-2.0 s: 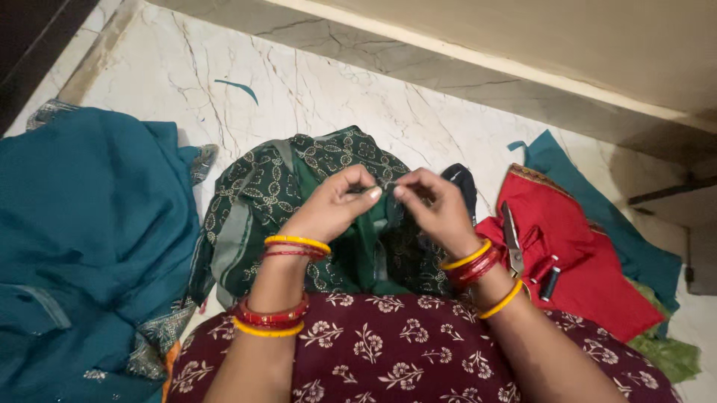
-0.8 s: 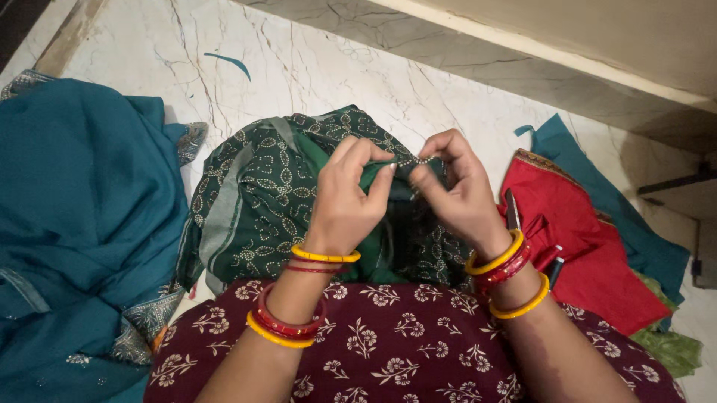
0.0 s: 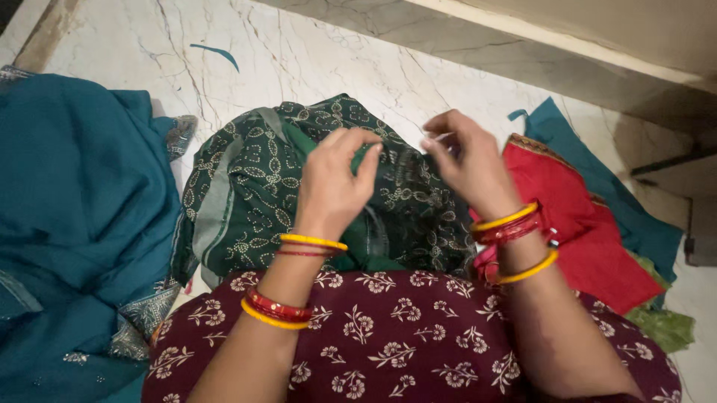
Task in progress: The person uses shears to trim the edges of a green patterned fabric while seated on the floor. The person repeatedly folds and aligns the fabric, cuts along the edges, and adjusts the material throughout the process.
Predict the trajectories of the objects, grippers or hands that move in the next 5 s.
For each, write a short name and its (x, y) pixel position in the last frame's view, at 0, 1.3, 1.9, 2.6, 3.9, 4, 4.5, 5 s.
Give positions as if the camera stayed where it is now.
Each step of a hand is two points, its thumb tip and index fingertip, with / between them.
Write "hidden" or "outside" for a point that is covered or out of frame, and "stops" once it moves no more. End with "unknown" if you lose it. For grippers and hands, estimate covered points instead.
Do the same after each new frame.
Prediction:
green patterned fabric: (325, 190) (345, 192) (329, 197) (337, 205) (348, 198) stops
brass-handled shears: hidden (498, 207) (429, 190) (399, 205) stops
left hand: (375, 147)/(375, 141) (349, 116)/(344, 113) (334, 115)/(332, 103) (341, 122)/(338, 105) (342, 122)/(344, 107) (341, 121)/(343, 106) (337, 121)/(339, 107) (344, 121)/(343, 99)
right hand: (435, 147)/(441, 140) (481, 238)/(488, 243) (484, 231)/(441, 242) (453, 237)/(431, 270) stops

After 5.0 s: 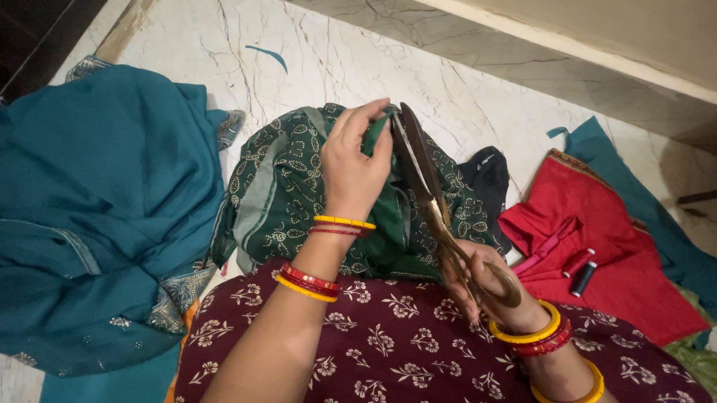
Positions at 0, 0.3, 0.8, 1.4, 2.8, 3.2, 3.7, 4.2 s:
brass-handled shears: (432, 210) (431, 213) (431, 213) (431, 211) (416, 209) (454, 141) (470, 113) (505, 93)
left hand: (383, 127)/(385, 106) (382, 132)/(386, 111) (380, 139)/(388, 121) (378, 147)/(385, 117) (377, 139)/(384, 115) (390, 132)/(398, 118) (410, 160)/(414, 149) (394, 151)/(400, 134)
right hand: (483, 252)/(454, 279) (486, 256)/(452, 282) (485, 255)/(458, 283) (468, 267)/(454, 279) (461, 256)/(436, 275) (438, 200)/(439, 200) (426, 167)/(440, 165) (452, 146)/(471, 147)

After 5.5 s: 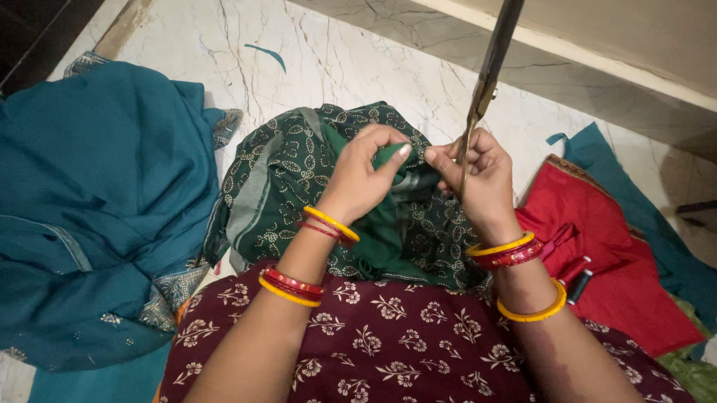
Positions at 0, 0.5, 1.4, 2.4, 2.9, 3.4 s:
green patterned fabric: (379, 207) (372, 202) (340, 193) (342, 196) (347, 195) (358, 205)
brass-handled shears: (483, 95) (481, 94) (358, 181) (357, 179) (367, 182) (449, 114)
left hand: (406, 149)/(398, 147) (402, 144)/(407, 147) (300, 90)/(309, 86) (311, 97)/(316, 92) (320, 98)/(318, 96) (384, 136)/(387, 138)
right hand: (434, 154)/(454, 155) (436, 151)/(452, 154) (392, 213)/(388, 245) (390, 209)/(391, 245) (372, 226)/(393, 241) (415, 173)/(435, 176)

